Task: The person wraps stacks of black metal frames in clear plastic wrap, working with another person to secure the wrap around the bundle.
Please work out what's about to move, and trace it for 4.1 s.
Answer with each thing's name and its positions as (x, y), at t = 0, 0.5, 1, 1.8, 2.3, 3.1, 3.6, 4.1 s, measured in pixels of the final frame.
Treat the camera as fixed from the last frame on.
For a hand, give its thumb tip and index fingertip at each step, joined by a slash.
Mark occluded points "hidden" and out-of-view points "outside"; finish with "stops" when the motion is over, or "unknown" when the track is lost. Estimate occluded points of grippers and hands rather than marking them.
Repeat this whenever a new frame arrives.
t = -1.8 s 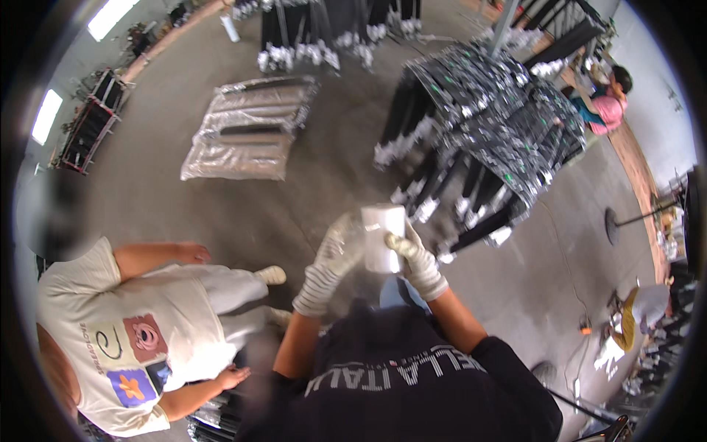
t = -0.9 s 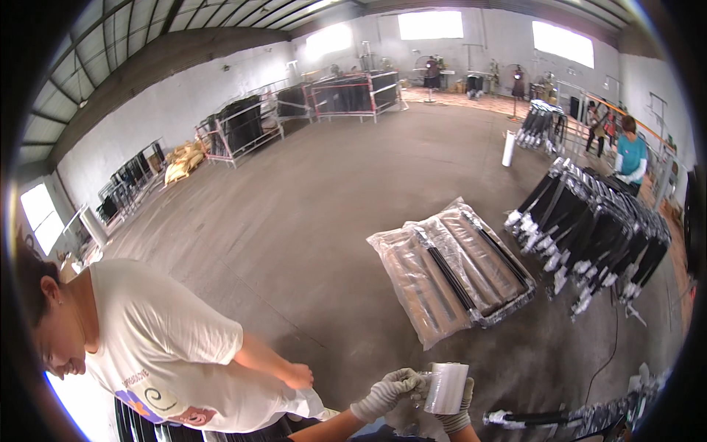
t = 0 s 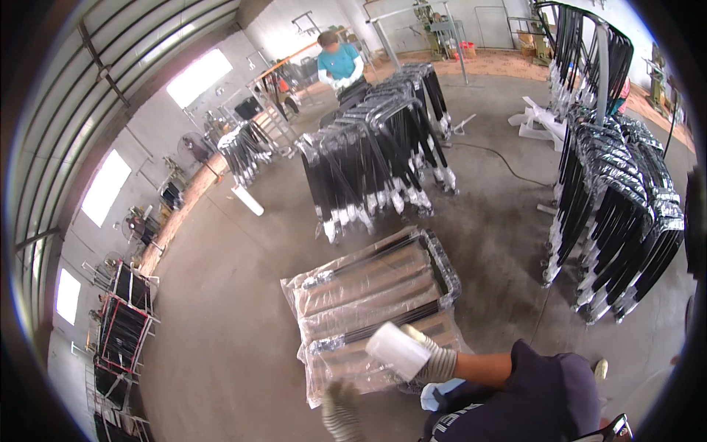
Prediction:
roll of clear plastic wrap: (398, 350) (257, 317) (217, 328) (193, 258) (210, 230) (249, 175) (262, 154) (265, 150)
left hand: (331, 392)/(337, 383) (244, 423)/(248, 416) (181, 355)/(187, 354) (186, 305)/(191, 306) (199, 231)/(204, 232) (248, 188)/(251, 191) (269, 163)/(271, 166) (279, 149)/(282, 152)
right hand: (407, 325)/(383, 341) (264, 298)/(248, 307) (226, 317)/(214, 317) (199, 254)/(192, 251) (212, 229)/(212, 223) (252, 173)/(255, 170) (262, 155)/(267, 151) (261, 151)/(272, 148)

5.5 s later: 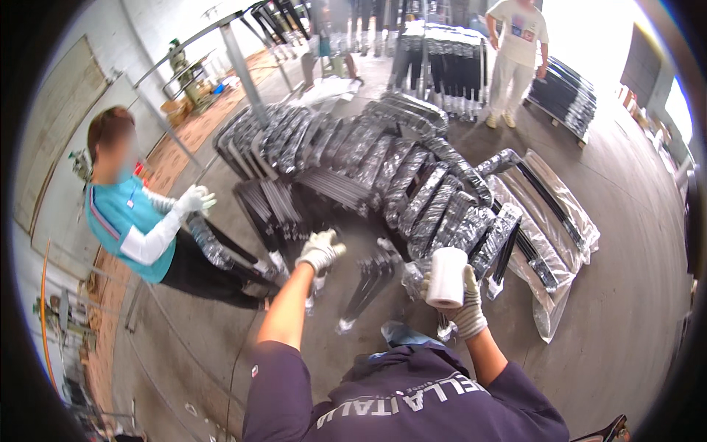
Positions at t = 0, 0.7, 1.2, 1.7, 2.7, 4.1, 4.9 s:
roll of clear plastic wrap: (446, 277) (446, 233) (446, 228) (437, 232) (391, 243) (365, 258) (362, 263)
bundle of black metal frames: (329, 230) (346, 239) (342, 247) (359, 250) (364, 246) (338, 238) (339, 243)
left hand: (344, 249)/(334, 233) (386, 275)/(383, 271) (382, 287)/(380, 284) (389, 263)/(381, 264) (366, 269)/(362, 269) (332, 242)/(342, 241) (339, 270)/(353, 270)
right hand: (474, 267)/(437, 265) (462, 227)/(443, 225) (462, 224)/(444, 221) (451, 224)/(434, 226) (401, 232)/(391, 233) (370, 246)/(365, 254) (364, 254)/(355, 254)

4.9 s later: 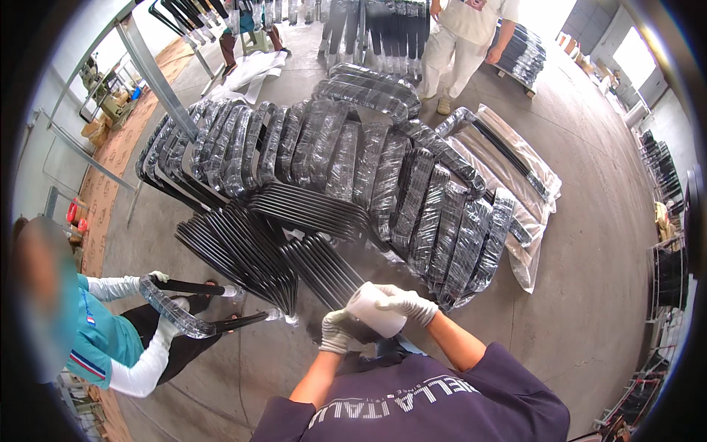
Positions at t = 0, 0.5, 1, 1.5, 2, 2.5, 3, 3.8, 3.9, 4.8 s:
roll of clear plastic wrap: (376, 309) (376, 315) (390, 309) (420, 302) (411, 310) (420, 302) (446, 302) (436, 295) (435, 294) (451, 287)
bundle of black metal frames: (331, 282) (337, 286) (348, 286) (363, 291) (357, 295) (359, 296) (372, 297) (377, 290) stops
left hand: (340, 311)/(355, 305) (331, 307)/(358, 297) (325, 264)/(353, 248) (330, 275)/(356, 249) (355, 318)/(371, 284) (358, 318)/(378, 285) (382, 314)/(393, 302) (406, 321)/(405, 316) (406, 322)/(406, 316) (397, 336)/(392, 323)
right hand: (380, 304)/(360, 296) (373, 313)/(364, 292) (388, 303)/(376, 288) (423, 294)/(408, 284) (420, 300)/(397, 298) (430, 290)/(411, 292) (463, 294)/(443, 291) (457, 291)/(437, 281) (457, 289)/(437, 280) (471, 274)/(446, 269)

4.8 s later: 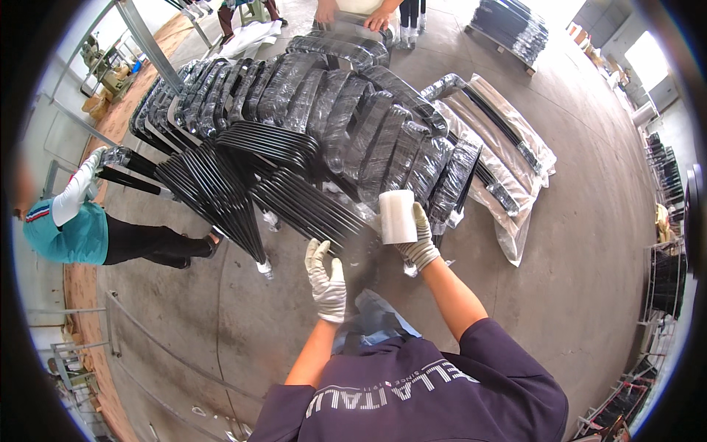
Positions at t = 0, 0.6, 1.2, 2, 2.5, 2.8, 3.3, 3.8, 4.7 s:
roll of clear plastic wrap: (398, 217) (397, 261) (404, 274) (405, 271) (413, 224) (413, 222) (407, 241) (384, 237) (320, 255)
bundle of black metal frames: (312, 210) (312, 210) (312, 210) (312, 210) (312, 210) (323, 217) (323, 215) (307, 235) (282, 255)
left hand: (334, 262)/(327, 245) (364, 273)/(363, 233) (354, 268)/(351, 270) (338, 273)/(345, 268) (322, 249)/(323, 244) (330, 250)/(344, 247) (349, 242)/(361, 242) (344, 268)/(349, 260) (325, 295)/(316, 277)
right hand: (418, 202)/(394, 199) (426, 240)/(378, 242) (439, 260)/(391, 253) (429, 260)/(398, 253) (402, 242)/(420, 204) (405, 241)/(420, 203) (397, 258)/(410, 221) (378, 259)/(390, 215) (313, 266)/(317, 240)

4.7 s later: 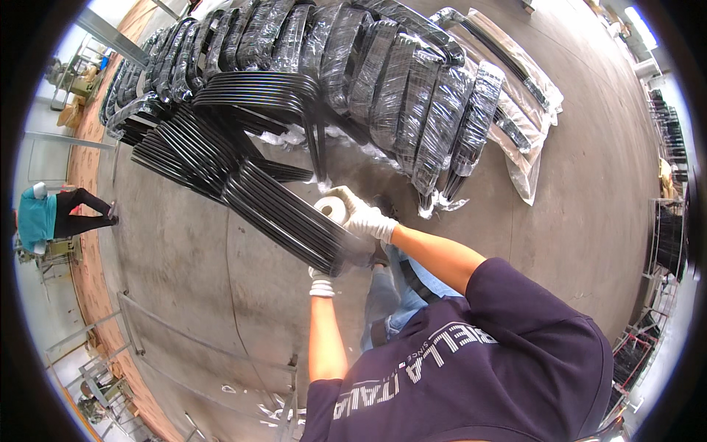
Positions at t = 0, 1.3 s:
bundle of black metal frames: (287, 219) (313, 169)
left hand: (340, 253)/(327, 235) (340, 197)/(344, 187)
right hand: (326, 227)/(326, 196) (364, 228)/(372, 178)

